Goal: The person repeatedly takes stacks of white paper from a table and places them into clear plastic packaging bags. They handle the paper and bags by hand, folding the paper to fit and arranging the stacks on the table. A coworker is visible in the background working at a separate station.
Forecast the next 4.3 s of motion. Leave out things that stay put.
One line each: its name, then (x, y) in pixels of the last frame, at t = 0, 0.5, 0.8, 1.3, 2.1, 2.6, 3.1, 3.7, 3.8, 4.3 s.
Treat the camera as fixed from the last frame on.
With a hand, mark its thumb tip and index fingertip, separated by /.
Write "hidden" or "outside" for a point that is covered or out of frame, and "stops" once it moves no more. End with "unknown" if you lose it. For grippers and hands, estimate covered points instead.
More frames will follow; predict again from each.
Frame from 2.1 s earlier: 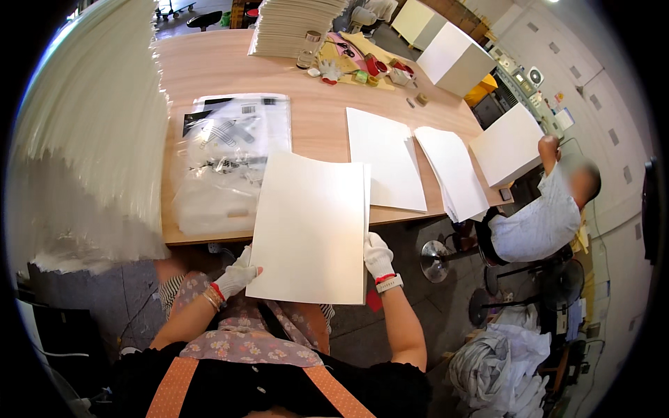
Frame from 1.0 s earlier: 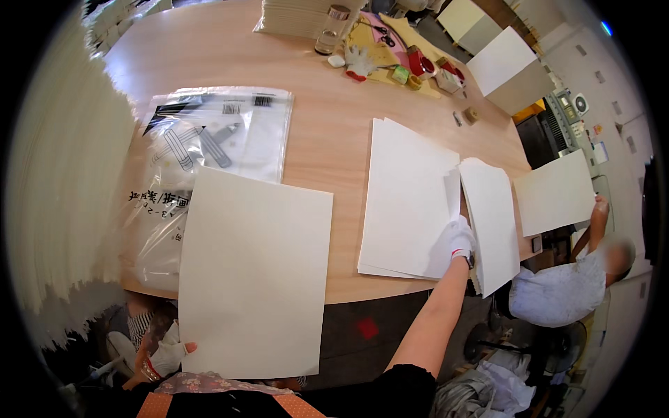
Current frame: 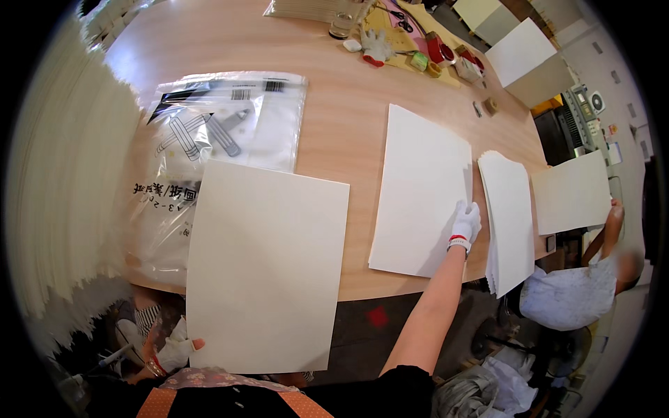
thin stack of white paper: (268, 268) (263, 284) (252, 301) (268, 283) (259, 295) (228, 292) (210, 306) (122, 330) hidden hidden
thin stack of white paper: (423, 193) (404, 199) stops
clear printed plastic bag: (176, 183) (176, 183) (176, 183) (176, 183) (249, 216) (246, 190) (219, 290) (166, 261) (46, 268) hidden
left hand: (202, 341)/(200, 314) (202, 348)/(198, 317) (196, 352)/(191, 320) (251, 373)/(258, 347) (298, 356)/(311, 333) (171, 240)/(174, 229) (170, 364)/(174, 356) outside unknown
right hand: (462, 203)/(474, 204) (426, 232)/(437, 226) (324, 317)/(321, 304) (270, 315)/(274, 301) (272, 330)/(290, 314) (296, 270)/(313, 256) (262, 390)/(252, 376) (237, 352)/(221, 327) (194, 388)/(174, 342) unknown

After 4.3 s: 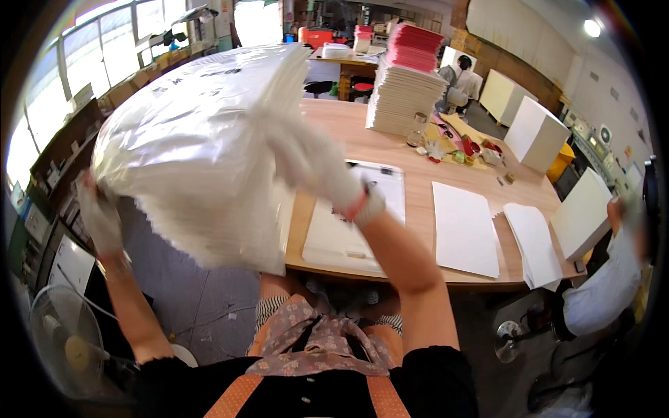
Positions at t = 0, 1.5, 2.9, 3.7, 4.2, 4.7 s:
thin stack of white paper: (464, 228) (464, 228) (464, 228) (464, 226) (414, 267) (423, 264)
clear printed plastic bag: (350, 225) (372, 208) (392, 222) (388, 235) (353, 238) (350, 238)
left hand: (86, 179)/(93, 167) (367, 209)/(365, 201) (357, 227)/(357, 202) (379, 253)/(391, 254) (380, 275)/(384, 275) (387, 273)/(397, 269)
right hand: (269, 154)/(261, 129) (357, 233)/(361, 225) (430, 270)/(443, 255) (451, 252)/(452, 252) (434, 295)/(436, 292) (421, 284)/(419, 281)

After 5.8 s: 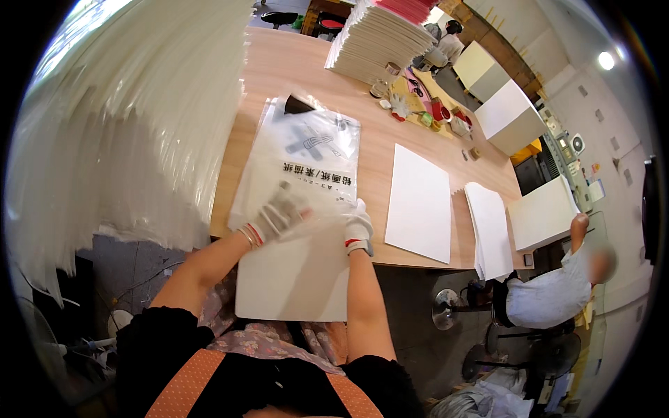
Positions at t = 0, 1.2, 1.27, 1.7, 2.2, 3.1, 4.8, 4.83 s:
thin stack of white paper: (296, 251) (300, 240) (304, 247) (210, 132) (65, 88) hidden hidden hidden
thin stack of white paper: (420, 202) (420, 202) (420, 202) (420, 202) (420, 202) (420, 202) (397, 234) (391, 241)
clear printed plastic bag: (308, 167) (299, 244) (303, 251) (211, 138) (64, 96) hidden hidden hidden
clear printed plastic bag: (261, 136) (261, 136) (261, 136) (261, 136) (261, 136) (312, 180) (315, 194) (315, 194)
left hand: (296, 203)/(301, 197) (235, 301)/(241, 301) (252, 291)/(257, 293) unknown
right hand: (345, 208)/(358, 202) (354, 325)/(356, 312) (361, 311)/(362, 300) (366, 195)/(358, 165) (176, 311)/(141, 280) (309, 225)/(298, 222) (377, 276)/(379, 268) (382, 280)/(384, 273)

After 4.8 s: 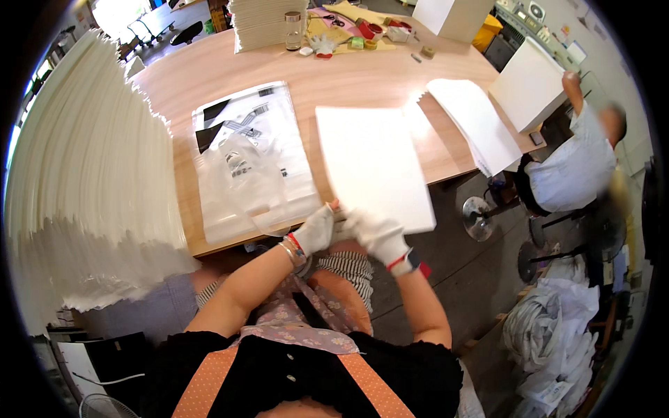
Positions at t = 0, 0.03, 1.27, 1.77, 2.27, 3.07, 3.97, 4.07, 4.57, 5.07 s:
thin stack of white paper: (374, 167) (371, 177) (310, 205) (295, 240) (274, 232) (116, 181) hidden hidden hidden hidden
clear printed plastic bag: (251, 172) (251, 172) (272, 148) (286, 164) (283, 231) (100, 211) hidden hidden hidden hidden
left hand: (338, 207)/(350, 207) (336, 212)/(346, 210) (309, 208)/(310, 193) (230, 220)/(227, 208) (239, 318)/(241, 314) unknown
right hand: (359, 222)/(359, 214) (367, 225)/(367, 216) (338, 204)/(349, 189) (339, 213)/(344, 197) (340, 305)/(336, 290) (205, 181)/(200, 148) (406, 203)/(397, 205) (444, 210)/(437, 211) (493, 191)/(490, 190) (498, 182)/(490, 178)

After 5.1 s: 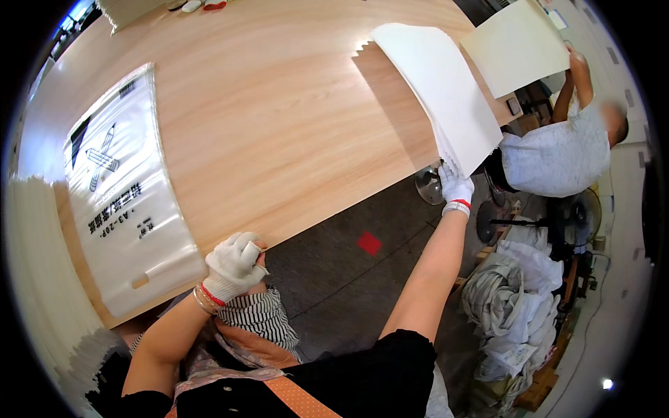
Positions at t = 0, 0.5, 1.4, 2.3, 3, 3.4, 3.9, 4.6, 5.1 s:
fanned stack of white paper: (444, 92) (445, 93) (417, 110) (305, 203) (300, 203) (293, 206) (300, 132) (296, 114) (296, 114)
left hand: (260, 256)/(260, 248) (260, 258)/(260, 250) (264, 253)/(263, 245) (241, 309)/(243, 299) (234, 266)/(277, 252) (232, 281)/(276, 256) (246, 242)/(270, 240) (141, 271)/(135, 265) (90, 242)/(97, 239)
right hand: (466, 169)/(455, 158) (462, 166)/(459, 158) (405, 169)/(400, 164) (291, 278)/(293, 265) (290, 294)/(290, 274) (376, 301)/(351, 265) (362, 212)/(357, 197) (296, 271)/(290, 256) (125, 244)/(130, 238)

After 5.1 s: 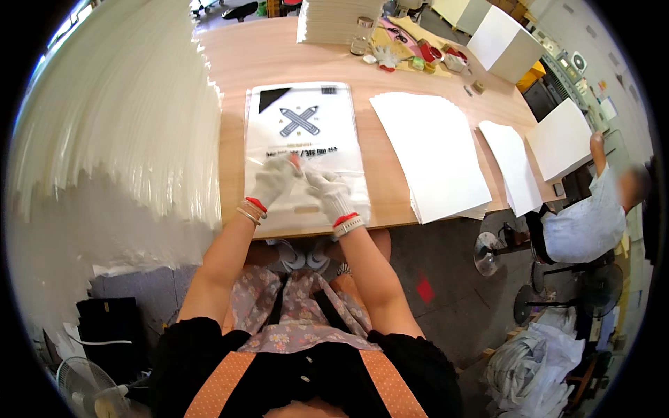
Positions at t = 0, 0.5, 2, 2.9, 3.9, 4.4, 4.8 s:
thin stack of white paper: hidden hidden (410, 213) (323, 233) (316, 209) (53, 127) (29, 227)
clear printed plastic bag: (303, 155) (313, 156) (307, 184) (318, 162) (317, 209) (57, 122) (31, 232)
left hand: (288, 160)/(294, 163) (319, 132)/(320, 115) (312, 194)/(300, 163) (282, 215)/(282, 204) (313, 271)/(311, 266) unknown
right hand: (314, 179)/(313, 180) (306, 181)/(307, 171) (397, 259)/(402, 247) (372, 220)/(381, 206) (364, 259)/(355, 251) (144, 30)/outside (128, 140)/(107, 129)

